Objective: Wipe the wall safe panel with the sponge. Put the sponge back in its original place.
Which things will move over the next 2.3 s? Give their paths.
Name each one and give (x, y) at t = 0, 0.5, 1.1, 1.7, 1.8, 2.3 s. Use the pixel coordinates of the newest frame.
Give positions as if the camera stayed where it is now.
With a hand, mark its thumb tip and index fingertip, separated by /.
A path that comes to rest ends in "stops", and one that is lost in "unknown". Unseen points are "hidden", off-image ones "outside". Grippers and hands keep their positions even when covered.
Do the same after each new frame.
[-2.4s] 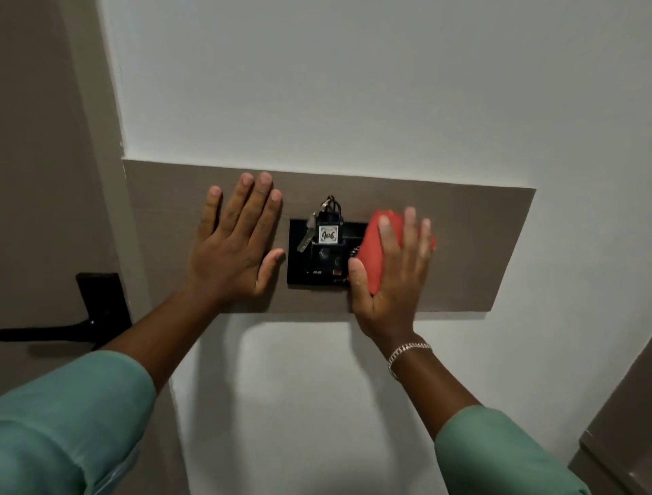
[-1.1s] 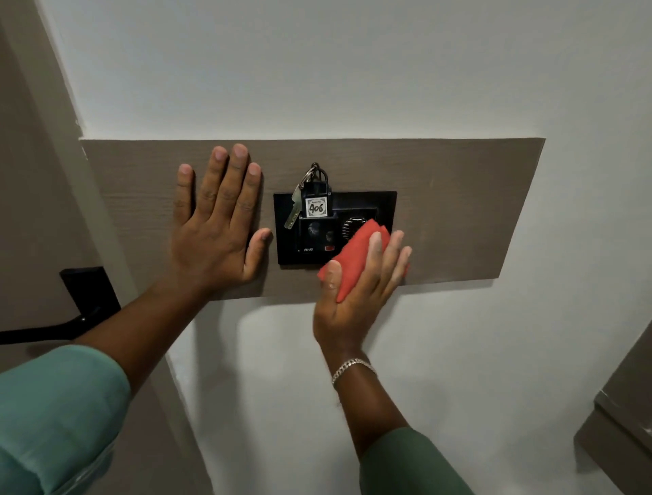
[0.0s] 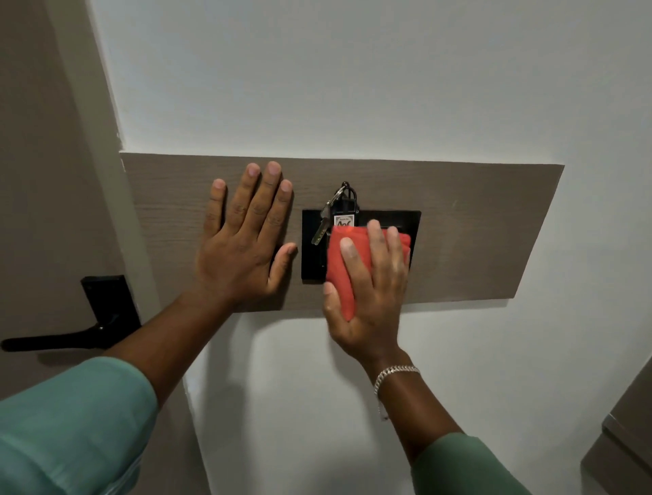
red sponge cloth: (363, 267) (389, 253) (402, 254) (485, 349) (550, 371) outside
left hand: (291, 237)/(281, 178) (293, 242)/(283, 181) (283, 269)/(273, 224) (481, 325)/(482, 327) (539, 342)/(533, 344) outside
right hand: (330, 283)/(351, 240) (354, 252)/(393, 217) (393, 280)/(380, 229) (504, 361)/(527, 314) (558, 375)/(558, 354) outside

